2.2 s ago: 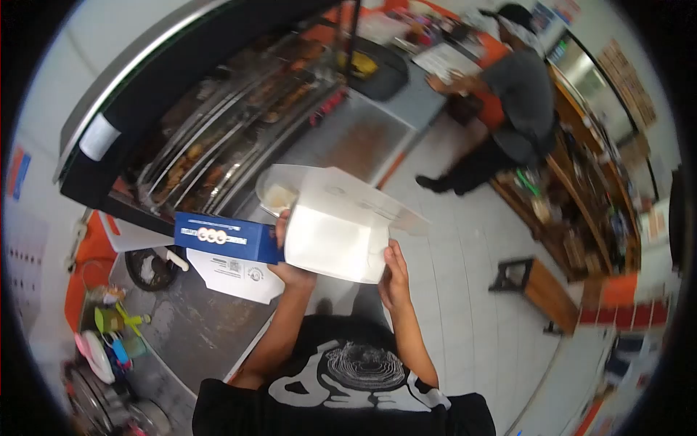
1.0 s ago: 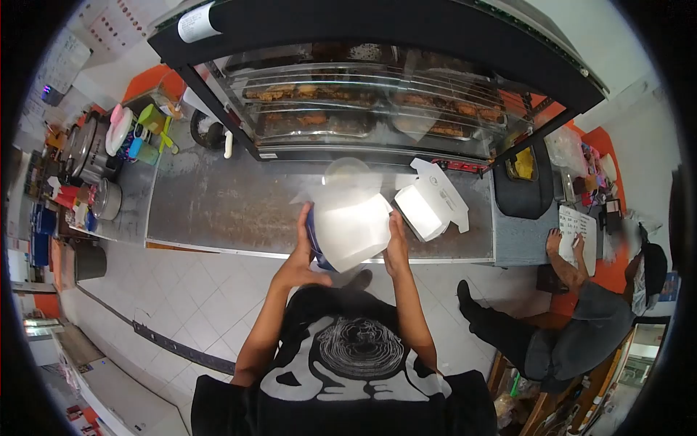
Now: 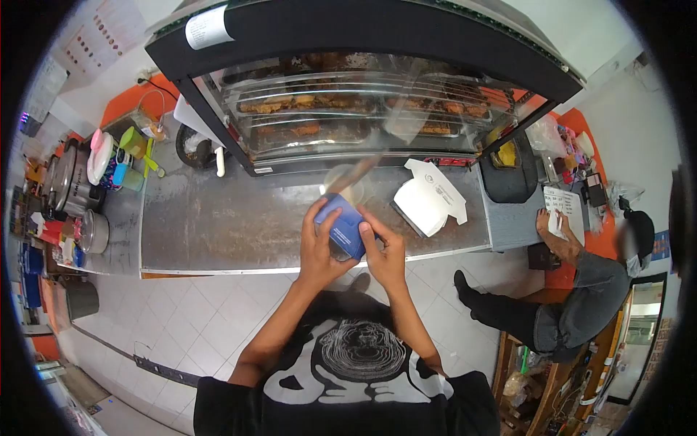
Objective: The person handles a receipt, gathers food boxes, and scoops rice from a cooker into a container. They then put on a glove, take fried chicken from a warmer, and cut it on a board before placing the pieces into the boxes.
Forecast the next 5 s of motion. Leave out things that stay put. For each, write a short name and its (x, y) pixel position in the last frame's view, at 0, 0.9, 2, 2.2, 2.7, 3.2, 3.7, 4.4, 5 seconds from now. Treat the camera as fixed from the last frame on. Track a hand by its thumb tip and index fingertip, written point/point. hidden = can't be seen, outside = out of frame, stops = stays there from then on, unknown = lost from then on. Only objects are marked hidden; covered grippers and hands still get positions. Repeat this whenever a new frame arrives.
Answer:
blue and white paper food box: (344, 221) (358, 232) (398, 210) (393, 215) stops
steel rice cooker lid: (63, 177) (63, 177) (63, 177) (63, 177) (63, 177) (63, 177) (63, 177) (52, 182) (51, 151)
left hand: (359, 252)/(339, 209) (337, 244)/(325, 232) (376, 215)/(370, 203) (354, 251)/(352, 241) (215, 325)/(213, 318) (126, 319)/(127, 313) (55, 264)/(56, 259) (40, 205)/(38, 193) (25, 161)/(28, 150)
right hand: (360, 227)/(362, 212) (391, 247)/(385, 244) (473, 223)/(473, 219) (470, 238)/(469, 235) (311, 291)/(312, 290) (200, 285)/(205, 288) (108, 267)/(110, 268) (82, 236)/(85, 238) (74, 208)/(77, 201)

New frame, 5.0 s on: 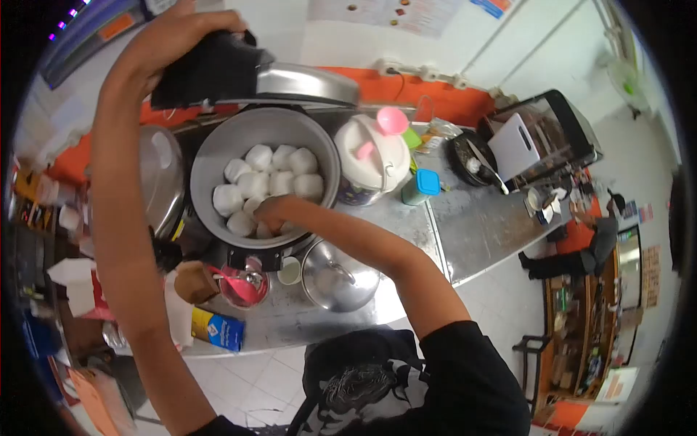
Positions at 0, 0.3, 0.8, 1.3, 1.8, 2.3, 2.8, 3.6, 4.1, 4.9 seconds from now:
steel rice cooker lid: (278, 82) (273, 80) (271, 96) (271, 165) (293, 164) stops
wrapped white rice ball: hidden hidden hidden (382, 303) (496, 306) (515, 270) (540, 233) (547, 215) (548, 214) hidden
wrapped white rice ball: hidden hidden hidden (407, 298) (517, 304) (542, 276) (568, 236) (554, 203) (559, 203) hidden
left hand: (236, 23)/(228, 7) (239, 22)/outside (238, 38)/(216, 7) (226, 231)/(197, 188) (383, 248)/(376, 240) (519, 259)/(518, 266) (543, 235)/(539, 227) (551, 217)/(547, 211) (551, 222)/(550, 218) (511, 233)/(509, 242)
right hand: (282, 237)/(269, 223) (278, 225)/(267, 212) (291, 239)/(280, 227) (395, 317)/(379, 284) (511, 310)/(495, 296) (534, 279)/(528, 275) (562, 238)/(558, 240) (550, 205)/(550, 205) (557, 216)/(555, 215) (531, 137)/(529, 135)

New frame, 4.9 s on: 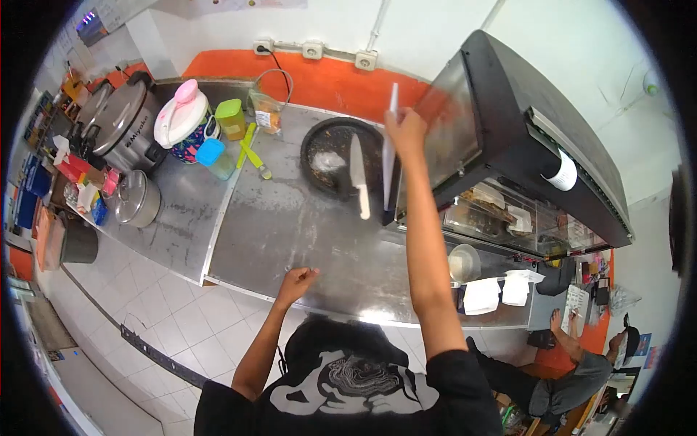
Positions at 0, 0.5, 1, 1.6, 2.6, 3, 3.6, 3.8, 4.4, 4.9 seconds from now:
white cutting board: (390, 147) (396, 163) (392, 258) (332, 263) (314, 263) stops
left hand: (316, 271)/(307, 283) (275, 277)/(274, 287) (274, 269)/(274, 279) (252, 265)/(255, 268) (250, 267)/(253, 266) (302, 258)/(296, 265) (383, 317)/(375, 323) (384, 312)/(378, 317) (327, 179)/(323, 180) (326, 168)/(325, 169)
right hand: (388, 111)/(398, 112) (405, 154)/(403, 161) (407, 263)/(404, 258) (360, 261)/(353, 260) (361, 277)/(375, 276) (391, 331)/(391, 331) (367, 395)/(368, 393) (385, 395)/(385, 392) (377, 387)/(376, 386) (392, 350)/(392, 348)

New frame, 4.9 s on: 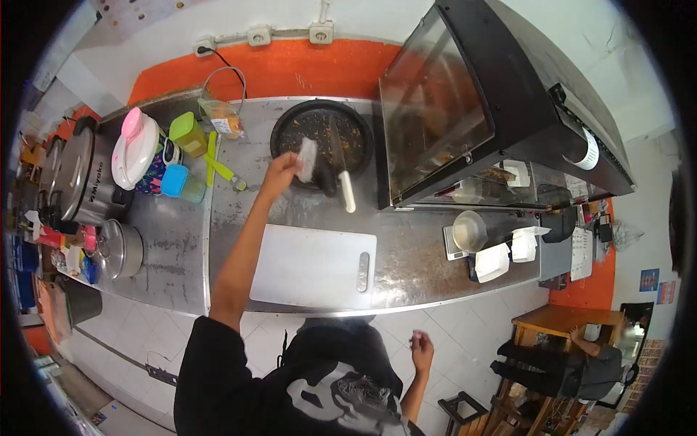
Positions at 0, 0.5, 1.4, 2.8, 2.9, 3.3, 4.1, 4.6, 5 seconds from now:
left hand: (302, 166)/(302, 167) (316, 266)/(323, 258) (381, 301)/(419, 297) (439, 273)/(448, 249) (431, 265)/(437, 236) (426, 259)/(423, 228) (451, 221)/(430, 194) (452, 213)/(431, 191) (478, 217)/(464, 195)
right hand: (414, 336)/(413, 333) (341, 256)/(344, 243) (478, 297)/(428, 287) (439, 337)/(446, 337) (438, 339)/(444, 340) (412, 336)/(416, 337) (427, 350)/(426, 347) (393, 360)/(394, 358) (439, 337)/(437, 335)

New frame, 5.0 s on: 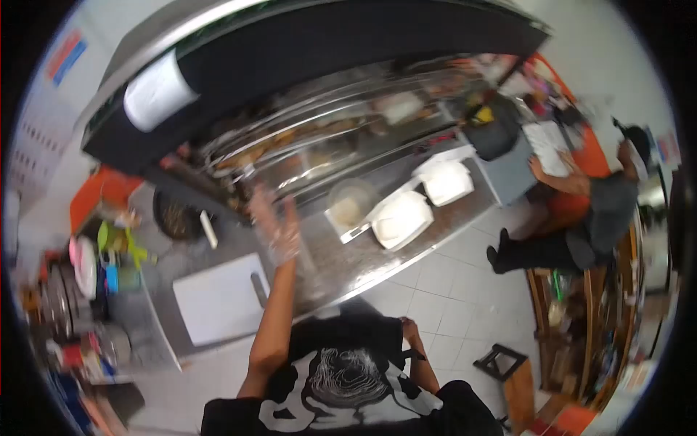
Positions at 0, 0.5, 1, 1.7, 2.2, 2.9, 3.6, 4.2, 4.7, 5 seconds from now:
white-handled kitchen knife: (205, 220) (205, 220) (205, 220) (205, 220) (188, 207) (235, 308) (239, 309) (235, 303) (234, 296) (237, 295)
left hand: (289, 199)/(259, 186) (264, 134)/(267, 114) (202, 83)/(186, 78) (224, 305)/(223, 303) (198, 333)/(192, 330) (219, 275)/(215, 263) (223, 268)/(221, 258) (223, 262)/(224, 253) (230, 305)/(215, 286) (234, 306)/(223, 291)
right hand: (395, 320)/(394, 319) (398, 306)/(392, 309) (404, 309)/(400, 309) (265, 271)/(263, 264) (210, 224)/(215, 229) (256, 327)/(264, 324) (256, 328)/(263, 326) (252, 321)/(259, 319) (258, 323)/(262, 319) (259, 324)/(262, 321)

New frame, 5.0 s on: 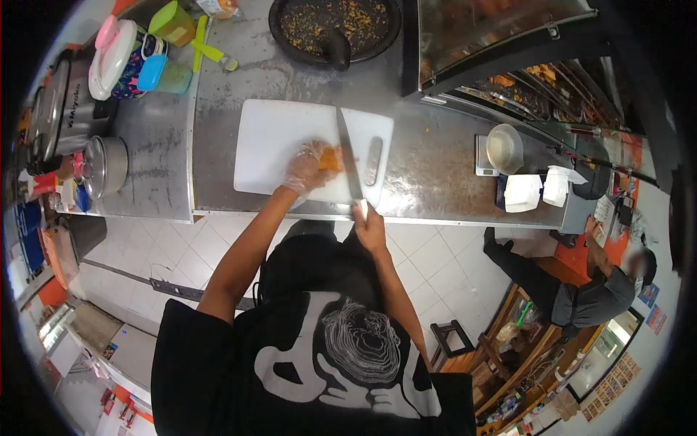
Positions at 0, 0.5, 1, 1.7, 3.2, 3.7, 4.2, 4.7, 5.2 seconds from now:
white-handled kitchen knife: (350, 161) (346, 158) (341, 177) (342, 173) (344, 181) (351, 170) (333, 186) (324, 177) (322, 179)
fried chicken piece: (326, 160) (327, 159) (329, 164) (326, 164) (322, 160) (300, 171) (308, 165) stops
left hand: (330, 171)/(324, 146) (336, 170)/(324, 128) (328, 159)/(328, 125) (330, 133)/(329, 119) (325, 176)/(312, 141) (312, 183)/(295, 152) (319, 136)/(315, 104) (312, 111)/(312, 89) (304, 111)/(304, 88)
right hand: (357, 207)/(357, 205) (360, 207)/(365, 202) (355, 210)/(363, 209) (351, 205)/(358, 203) (366, 225)/(373, 216) (361, 215)/(364, 208) (342, 211)/(350, 206) (335, 202)/(346, 200) (335, 204)/(345, 202)

